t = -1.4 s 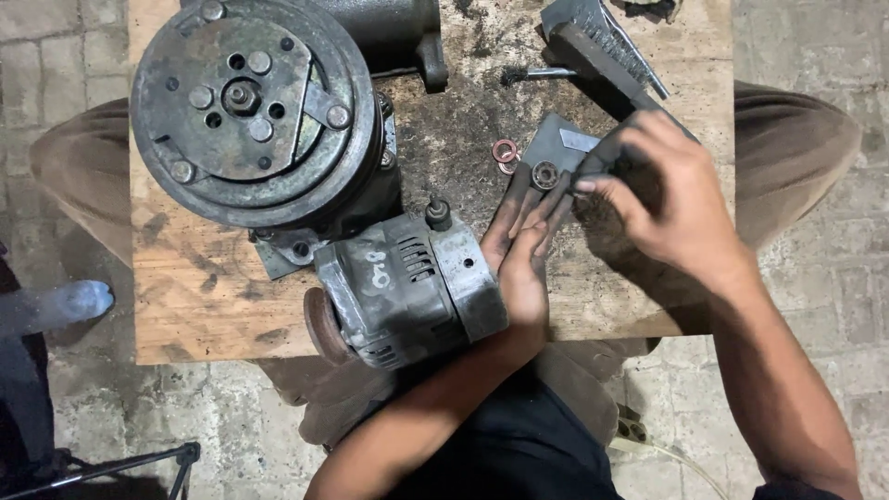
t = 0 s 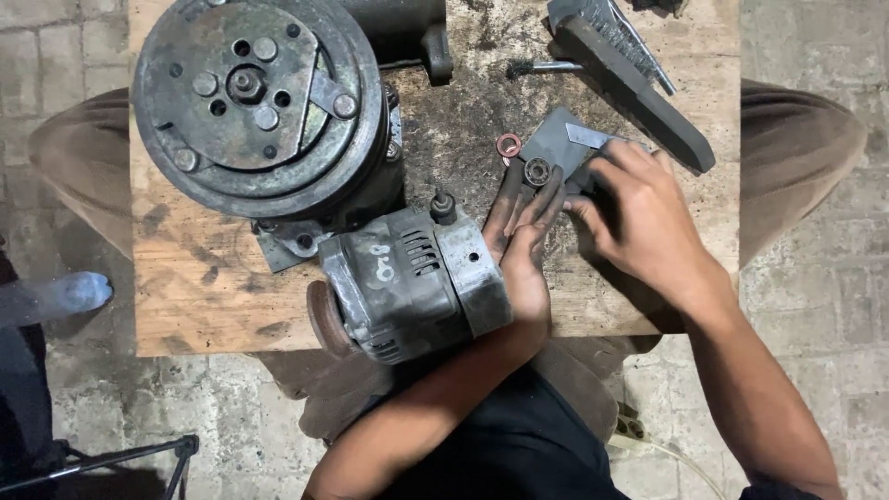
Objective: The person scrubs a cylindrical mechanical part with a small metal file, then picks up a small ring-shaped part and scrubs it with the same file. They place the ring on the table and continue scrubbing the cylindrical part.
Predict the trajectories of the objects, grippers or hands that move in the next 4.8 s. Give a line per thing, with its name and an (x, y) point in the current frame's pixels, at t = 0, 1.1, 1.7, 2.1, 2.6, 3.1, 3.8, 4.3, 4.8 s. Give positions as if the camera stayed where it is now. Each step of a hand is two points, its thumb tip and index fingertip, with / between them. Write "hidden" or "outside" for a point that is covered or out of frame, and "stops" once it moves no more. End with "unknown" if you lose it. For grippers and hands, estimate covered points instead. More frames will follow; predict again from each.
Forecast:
small ball bearing: (538, 172) (534, 169) (542, 172) (558, 179) (718, 159) (372, 164) (205, 277) (320, 327) (388, 291)
left hand: (542, 228)/(514, 165) (535, 226)/(506, 180) (531, 232)/(508, 199) (553, 240)/(538, 176) (671, 293)/(663, 153) (325, 315)/(356, 158) (180, 392)/(197, 263) (356, 360)/(288, 299) (412, 309)/(344, 273)
right hand: (579, 204)/(590, 179) (574, 212)/(600, 174) (562, 174)/(576, 169) (617, 153)/(627, 139) (630, 168)/(639, 135) (605, 145)/(609, 118) (470, 365)/(498, 237) (442, 349)/(506, 249) (558, 165)/(597, 91)

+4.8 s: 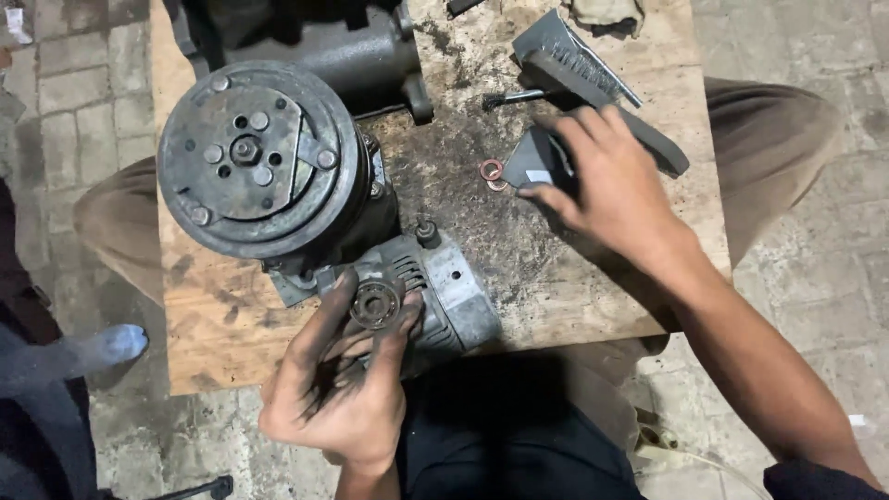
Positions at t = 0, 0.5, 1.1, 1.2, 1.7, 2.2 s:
gray square of sandpaper: (532, 158) (556, 79) (556, 82) (556, 82) hidden hidden
right hand: (530, 184)/(555, 116) (560, 71)/(589, 15) (522, 184)/(495, 149) (511, 190)/(489, 144) (552, 108)/(535, 89) (511, 118)/(508, 89)

